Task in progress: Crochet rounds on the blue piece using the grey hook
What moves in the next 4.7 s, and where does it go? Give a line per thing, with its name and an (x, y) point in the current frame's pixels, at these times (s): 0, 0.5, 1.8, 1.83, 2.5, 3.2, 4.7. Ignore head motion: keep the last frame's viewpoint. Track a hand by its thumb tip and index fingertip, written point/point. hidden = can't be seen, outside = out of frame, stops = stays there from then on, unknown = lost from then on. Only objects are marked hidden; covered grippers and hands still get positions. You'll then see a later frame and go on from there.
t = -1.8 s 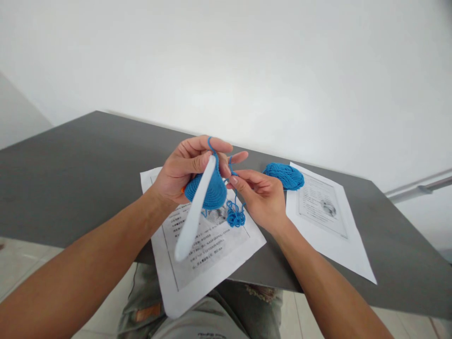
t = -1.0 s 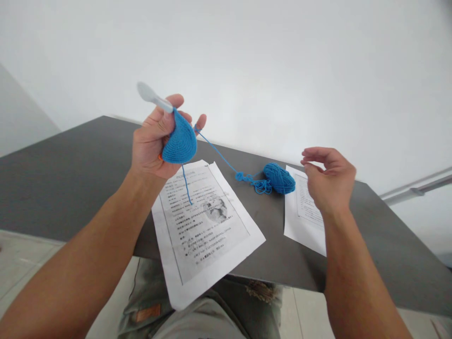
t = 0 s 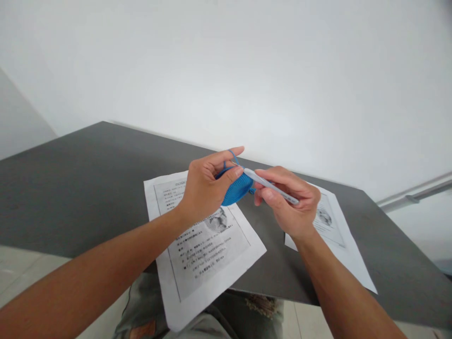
blue crocheted piece: (236, 186) (236, 191) (227, 193) (226, 193) (222, 188) (217, 190) (225, 192)
grey crochet hook: (267, 184) (268, 185) (247, 194) (248, 195) (255, 191) (256, 191) (264, 184)
left hand: (250, 173)/(246, 151) (252, 180)/(248, 158) (245, 175)/(244, 149) (244, 175)/(244, 148) (237, 170)/(236, 146) (235, 180)/(241, 161) (241, 180)/(243, 165)
right hand: (257, 190)/(256, 174) (267, 176)/(258, 175) (233, 208)/(245, 186) (234, 207)/(246, 184) (247, 202)/(247, 180) (254, 202)/(248, 183) (267, 182)/(255, 177)

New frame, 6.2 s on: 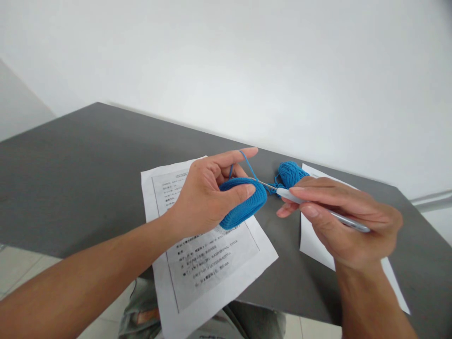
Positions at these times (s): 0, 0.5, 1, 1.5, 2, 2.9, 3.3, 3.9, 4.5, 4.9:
blue crocheted piece: (244, 204) (242, 204) (240, 184) (230, 173) (238, 196) (235, 194) (230, 186) (234, 188) (240, 190) (236, 191)
grey crochet hook: (311, 205) (312, 207) (301, 204) (278, 197) (276, 195) (279, 204) (277, 202) (306, 203) (280, 199) (270, 203)
left hand: (262, 189)/(258, 152) (260, 186)/(256, 150) (244, 180)/(252, 144) (238, 171)/(242, 141) (260, 177)/(252, 149) (265, 176)/(253, 147) (248, 172)/(249, 146) (245, 182)/(256, 162) (252, 176)/(253, 150) (261, 172)/(252, 145)
right hand: (295, 207)/(295, 190) (296, 207)/(298, 191) (282, 203)/(281, 191) (259, 186)/(257, 178) (265, 187)/(262, 178) (267, 207)/(262, 193) (275, 220)/(267, 197) (293, 204)/(293, 190) (280, 188)/(268, 182) (256, 197)/(256, 179)

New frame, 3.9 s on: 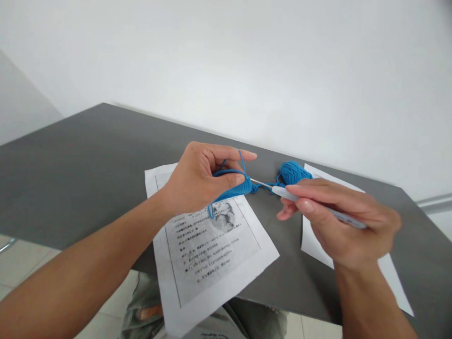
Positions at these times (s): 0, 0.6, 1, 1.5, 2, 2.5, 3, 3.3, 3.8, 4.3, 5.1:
blue crocheted piece: (234, 186) (240, 188) (236, 190) (231, 191) (223, 193) (217, 195) (216, 194) (213, 196) (212, 200) (212, 200) (230, 197)
grey crochet hook: (305, 202) (279, 197) (270, 201) (286, 198) (294, 201) (296, 209) (288, 201) (292, 210) (296, 211) (292, 213) (295, 189)
left hand: (245, 180)/(256, 161) (252, 175)/(254, 150) (261, 171)/(252, 144) (256, 173)/(254, 151) (249, 179)/(253, 164) (244, 187)/(247, 178) (243, 183)/(245, 174) (241, 190)/(241, 182) (239, 193)/(241, 189) (236, 198)/(241, 193) (255, 189)/(249, 181)
right hand: (293, 202)/(293, 188) (279, 187)/(268, 181) (257, 196)/(256, 177) (270, 203)/(277, 184) (279, 208)/(285, 192) (278, 215)/(280, 203) (274, 205)/(278, 192) (279, 217)/(277, 209) (281, 217)/(284, 207) (280, 218)/(277, 208) (300, 180)/(283, 181)

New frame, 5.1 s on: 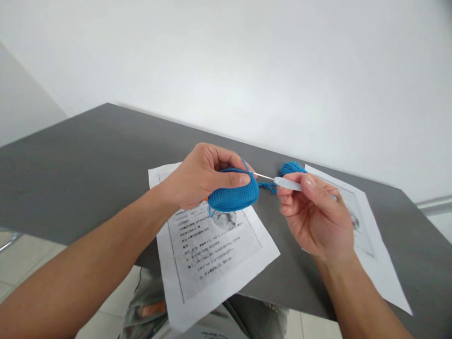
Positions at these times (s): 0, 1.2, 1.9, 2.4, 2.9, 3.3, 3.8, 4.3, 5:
blue crocheted piece: (234, 194) (248, 198) (246, 197) (243, 184) (244, 175) (248, 186) (244, 193) (245, 190) (239, 189)
grey crochet hook: (297, 187) (299, 193) (309, 200) (306, 203) (293, 203) (288, 195) (278, 201) stops
left hand: (258, 187)/(252, 179) (269, 191)/(266, 167) (262, 186)/(262, 164) (254, 178)/(261, 159) (245, 173)/(257, 162) (258, 179)/(263, 154) (268, 174)/(259, 146) (267, 173)/(260, 141) (264, 174)/(256, 142)
right hand: (301, 178)/(285, 179) (295, 193)/(293, 180) (293, 201)/(296, 186) (287, 204)/(289, 189) (275, 198)/(272, 188) (276, 189)/(276, 181) (263, 199)/(261, 183) (265, 202)/(262, 188) (268, 208)/(266, 191)

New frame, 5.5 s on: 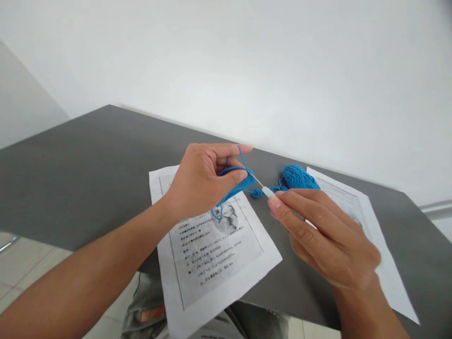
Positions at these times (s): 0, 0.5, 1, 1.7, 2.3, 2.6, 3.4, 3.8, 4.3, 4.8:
blue crocheted piece: (237, 185) (237, 188) (247, 196) (248, 199) (242, 201) (239, 201) (228, 203) (226, 205) (225, 205) (228, 207)
grey crochet hook: (284, 208) (304, 208) (289, 202) (286, 213) (295, 214) (303, 215) (301, 223) (312, 220) (308, 228) (319, 218)
left hand: (251, 173)/(255, 152) (249, 180)/(258, 169) (260, 186)/(267, 158) (270, 184)/(264, 155) (271, 185)/(270, 164) (266, 186)/(266, 169) (253, 195)/(256, 188) (252, 198)/(254, 192) (250, 199)/(254, 196) (253, 199)/(254, 200)
right hand: (278, 223)/(264, 210) (286, 211)/(287, 201) (278, 200)/(280, 183) (264, 201)/(268, 193) (271, 210)/(280, 196) (276, 210)/(286, 200) (283, 218)/(278, 211) (282, 216)/(286, 207) (289, 222)/(279, 217) (291, 218)/(296, 204)

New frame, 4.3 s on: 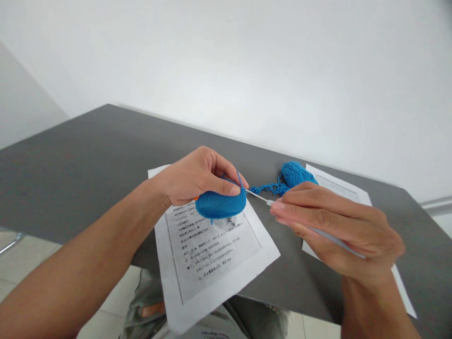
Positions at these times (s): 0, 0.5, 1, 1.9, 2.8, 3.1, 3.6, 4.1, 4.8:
blue crocheted piece: (221, 201) (224, 202) (236, 199) (246, 201) (244, 199) (247, 201) (248, 202) (247, 202) (246, 186)
grey crochet hook: (302, 221) (314, 211) (285, 192) (294, 193) (311, 203) (309, 197) (295, 193) (312, 201) (310, 208)
left hand: (247, 194)/(250, 191) (249, 194)/(250, 194) (262, 195)/(256, 182) (267, 191)/(263, 160) (262, 190)/(264, 158) (269, 189)/(266, 156) (269, 191)/(266, 158) (266, 191)/(267, 159) (258, 184)/(264, 157)
right hand: (285, 216)/(273, 210) (287, 212)/(290, 198) (275, 185)/(271, 176) (286, 192)/(284, 179) (289, 201)/(293, 189) (300, 195)/(297, 183) (295, 188)/(286, 179) (296, 197)/(293, 187) (285, 202)/(287, 190)

